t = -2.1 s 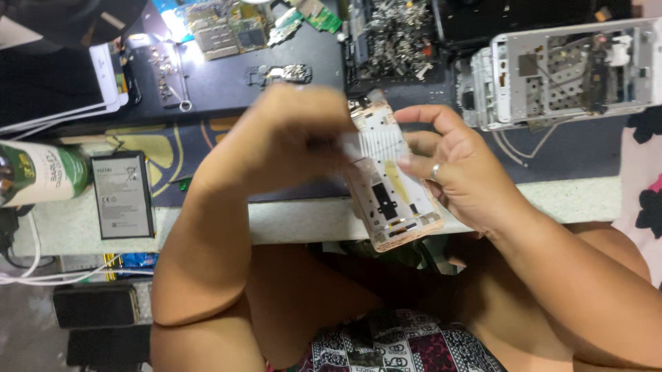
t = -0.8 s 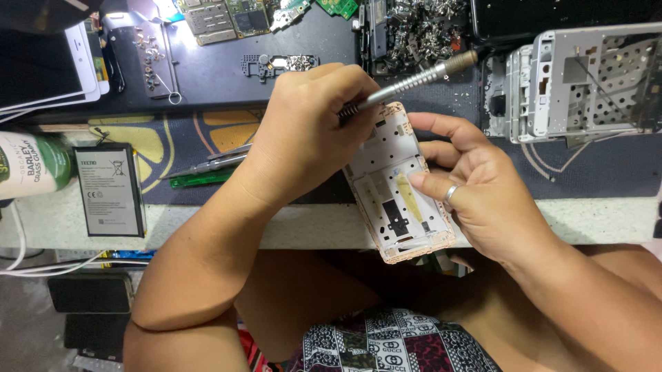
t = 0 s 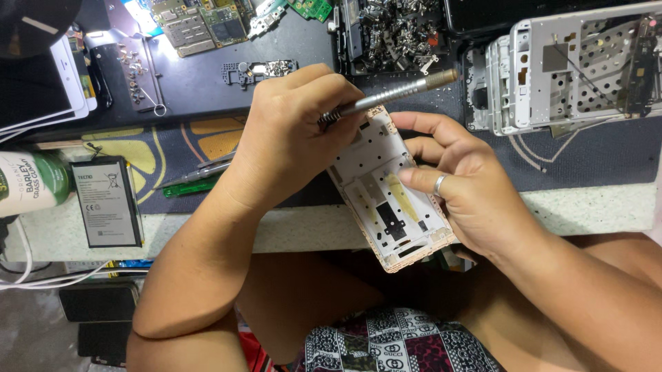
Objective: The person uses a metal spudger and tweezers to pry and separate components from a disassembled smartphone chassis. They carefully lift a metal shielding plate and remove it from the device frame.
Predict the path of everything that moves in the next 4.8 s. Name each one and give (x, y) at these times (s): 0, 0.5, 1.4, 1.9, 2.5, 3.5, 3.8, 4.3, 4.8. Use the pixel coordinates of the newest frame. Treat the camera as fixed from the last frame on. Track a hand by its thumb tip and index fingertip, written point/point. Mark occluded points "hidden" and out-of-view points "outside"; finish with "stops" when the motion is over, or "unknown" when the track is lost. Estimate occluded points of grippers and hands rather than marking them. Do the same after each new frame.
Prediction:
silver ribbed metal pry tool: (387, 96) (404, 130) (389, 103) (369, 79) (387, 119) (382, 112) (377, 101) (372, 94) (359, 116)
left hand: (360, 112)/(353, 105) (364, 125)/(362, 117) (362, 116)/(351, 111) (342, 100)/(337, 95) (357, 130)/(356, 114) (361, 123)/(349, 111) (357, 117)/(351, 109) (347, 119)/(345, 111) (345, 133)/(345, 118)
right hand: (404, 175)/(391, 125) (405, 175)/(391, 124) (403, 173)/(396, 120) (404, 171)/(398, 116) (404, 170)/(404, 127) (401, 176)/(396, 123) (400, 179)/(392, 124) (397, 180)/(389, 132) (410, 164)/(403, 116)

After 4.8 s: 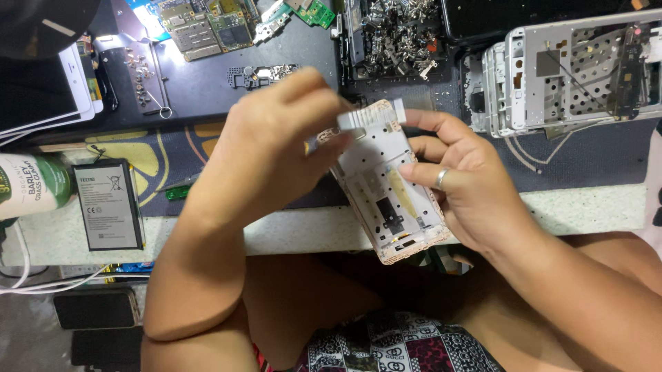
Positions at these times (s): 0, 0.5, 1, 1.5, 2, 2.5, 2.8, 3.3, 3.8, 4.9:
rose-gold phone midframe with dotted black back: (386, 183) (391, 176) (407, 172) (425, 177) (442, 173) (443, 151) (451, 122) (402, 42) (301, 22) (373, 40)
silver ribbed metal pry tool: (357, 121) (360, 126) (379, 166) (397, 178) (405, 183) (410, 168) (367, 119) (316, 69) (217, 45) (239, 40)
left hand: (344, 138)/(344, 123) (329, 158)/(330, 110) (346, 137)/(338, 131) (356, 146)/(339, 144) (361, 143)/(351, 135) (354, 117)/(336, 123) (342, 112)/(334, 104) (327, 86)/(311, 86) (298, 51)/(277, 59) (317, 73)/(301, 21)
right hand: (406, 168)/(399, 122) (416, 163)/(407, 111) (431, 128)/(403, 106) (399, 123)/(394, 85) (412, 95)/(401, 87) (419, 81)/(400, 83) (386, 110)/(400, 121) (398, 92)/(394, 109) (396, 91)/(384, 101) (416, 122)/(410, 117)

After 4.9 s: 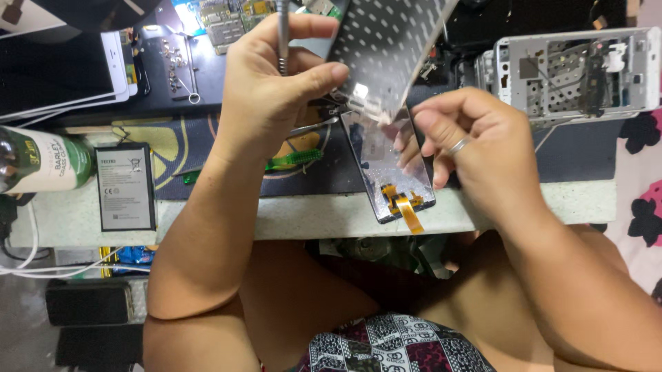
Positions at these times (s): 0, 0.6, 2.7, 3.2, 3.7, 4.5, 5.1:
rose-gold phone midframe with dotted black back: (391, 46) (403, 16) (347, 74) hidden hidden (464, 96) (456, 97)
silver ribbed metal pry tool: (282, 39) (294, 26) hidden hidden hidden (347, 203) (350, 173)
phone display panel with orange flex cable: (388, 160) (388, 160) (388, 160) (388, 160) (388, 160) (388, 160) (358, 164)
left hand: (344, 70)/(333, 29) (355, 69)/(343, 45) (304, 53)/(291, 82) unknown
right hand: (422, 116)/(416, 113) (401, 123)/(408, 100) (428, 289)/(410, 275) (398, 273)/(369, 264) (452, 237)/(473, 197) (438, 124)/(437, 110) (448, 112)/(433, 104)

